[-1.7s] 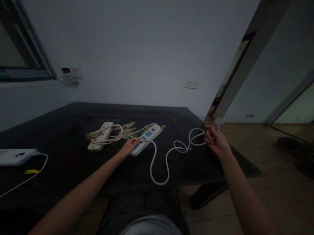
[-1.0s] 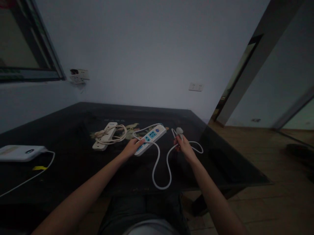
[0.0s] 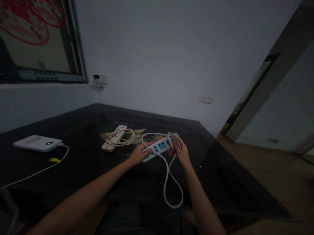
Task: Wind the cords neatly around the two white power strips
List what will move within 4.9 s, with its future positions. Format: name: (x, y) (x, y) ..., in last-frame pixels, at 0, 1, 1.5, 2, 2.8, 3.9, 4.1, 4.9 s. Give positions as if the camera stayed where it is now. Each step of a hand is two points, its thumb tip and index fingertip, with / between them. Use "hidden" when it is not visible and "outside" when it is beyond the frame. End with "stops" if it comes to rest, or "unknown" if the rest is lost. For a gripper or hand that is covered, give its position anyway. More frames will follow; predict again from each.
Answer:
white power strip with blue sockets and cord: (159, 147) (156, 138) (157, 145) (154, 143) (163, 151) (150, 133) (144, 131) (144, 132)
left hand: (153, 150)/(155, 144) (149, 142)/(148, 134) (145, 149)/(155, 144) (143, 145)/(152, 146) (156, 155)/(157, 142) (144, 138)/(145, 133) (141, 135)/(139, 132) (142, 135)/(139, 132)
right hand: (173, 141)/(172, 138) (170, 142)/(165, 147) (167, 146)/(165, 153) (159, 155)/(157, 155) (162, 148)/(160, 144) (181, 140)/(177, 137) (202, 150)/(197, 146) (148, 173)/(145, 175)

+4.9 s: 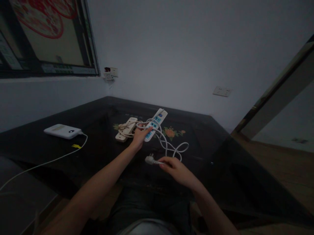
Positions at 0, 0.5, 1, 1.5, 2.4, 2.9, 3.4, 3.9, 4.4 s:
white power strip with blue sockets and cord: (155, 124) (156, 124) (157, 124) (164, 131) (170, 142) (169, 144) (170, 143) (174, 149) (167, 138)
left hand: (153, 127)/(149, 124) (154, 127)/(150, 124) (154, 127)/(150, 124) (159, 134)/(157, 129) (162, 145)/(163, 137) (161, 147)/(163, 137) (164, 151)/(165, 140) (165, 154)/(169, 144) (166, 147)/(165, 131)
right hand: (159, 164)/(156, 166) (163, 170)/(158, 168) (180, 159)/(182, 158) (198, 146)/(194, 145) (194, 141)/(190, 143) (191, 142)/(188, 139) (185, 142)/(186, 135) (178, 143)/(176, 136) (173, 138)/(165, 129)

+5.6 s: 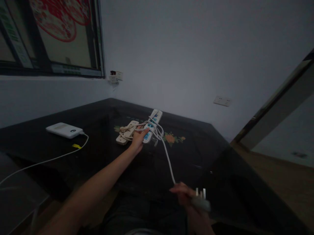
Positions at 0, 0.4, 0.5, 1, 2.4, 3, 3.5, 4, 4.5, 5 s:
white power strip with blue sockets and cord: (152, 126) (160, 129) (163, 130) (170, 137) (171, 145) (159, 128) (154, 127) (161, 130) (176, 154) (173, 144)
left hand: (150, 129)/(147, 125) (156, 133)/(153, 126) (158, 135)/(155, 127) (163, 143)/(161, 134) (166, 148)/(164, 140) (155, 132)/(153, 128) (152, 129)/(150, 126) (157, 134)/(155, 129) (166, 157)/(168, 146) (166, 147)/(166, 139)
right hand: (180, 190)/(172, 193) (212, 186)/(205, 174) (210, 177)/(204, 171) (193, 163)/(189, 163) (189, 112)/(185, 117) (280, 190)/(254, 203) unknown

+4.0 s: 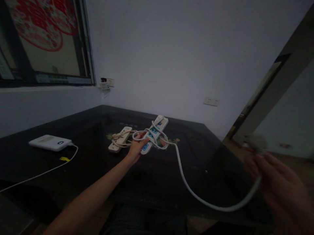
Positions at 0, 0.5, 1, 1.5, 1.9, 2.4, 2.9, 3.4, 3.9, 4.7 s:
white power strip with blue sockets and cord: (154, 134) (170, 156) (164, 147) (159, 139) (161, 140) (160, 140) (161, 146) (161, 149) (161, 151) (160, 152)
left hand: (150, 138)/(148, 134) (159, 161)/(161, 149) (160, 150)/(159, 142) (156, 143)/(154, 137) (155, 145)/(152, 138) (156, 145)/(151, 138) (159, 150)/(156, 139) (160, 152)/(156, 143) (160, 154)/(156, 146) (159, 153)/(156, 146)

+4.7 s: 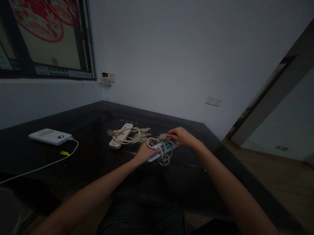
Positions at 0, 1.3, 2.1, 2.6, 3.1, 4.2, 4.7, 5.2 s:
white power strip with blue sockets and cord: (162, 149) (156, 150) (152, 144) (150, 144) (145, 142) stops
left hand: (160, 151)/(157, 144) (159, 148)/(157, 143) (150, 143)/(148, 142) (149, 142)/(148, 141) (144, 148)/(145, 144) unknown
right hand: (168, 136)/(167, 139) (164, 140)/(163, 136) (165, 142)/(166, 136) (162, 135)/(162, 132) (155, 131)/(153, 130) (146, 130)/(146, 131) (147, 129)/(148, 129) (159, 140)/(158, 139)

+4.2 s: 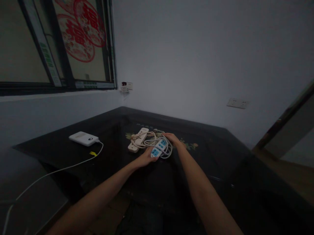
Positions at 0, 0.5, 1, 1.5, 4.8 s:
right hand: (162, 135)/(162, 136) (163, 135)/(163, 134) (176, 147)/(174, 145) (188, 148)/(181, 147) (186, 149)/(178, 146)

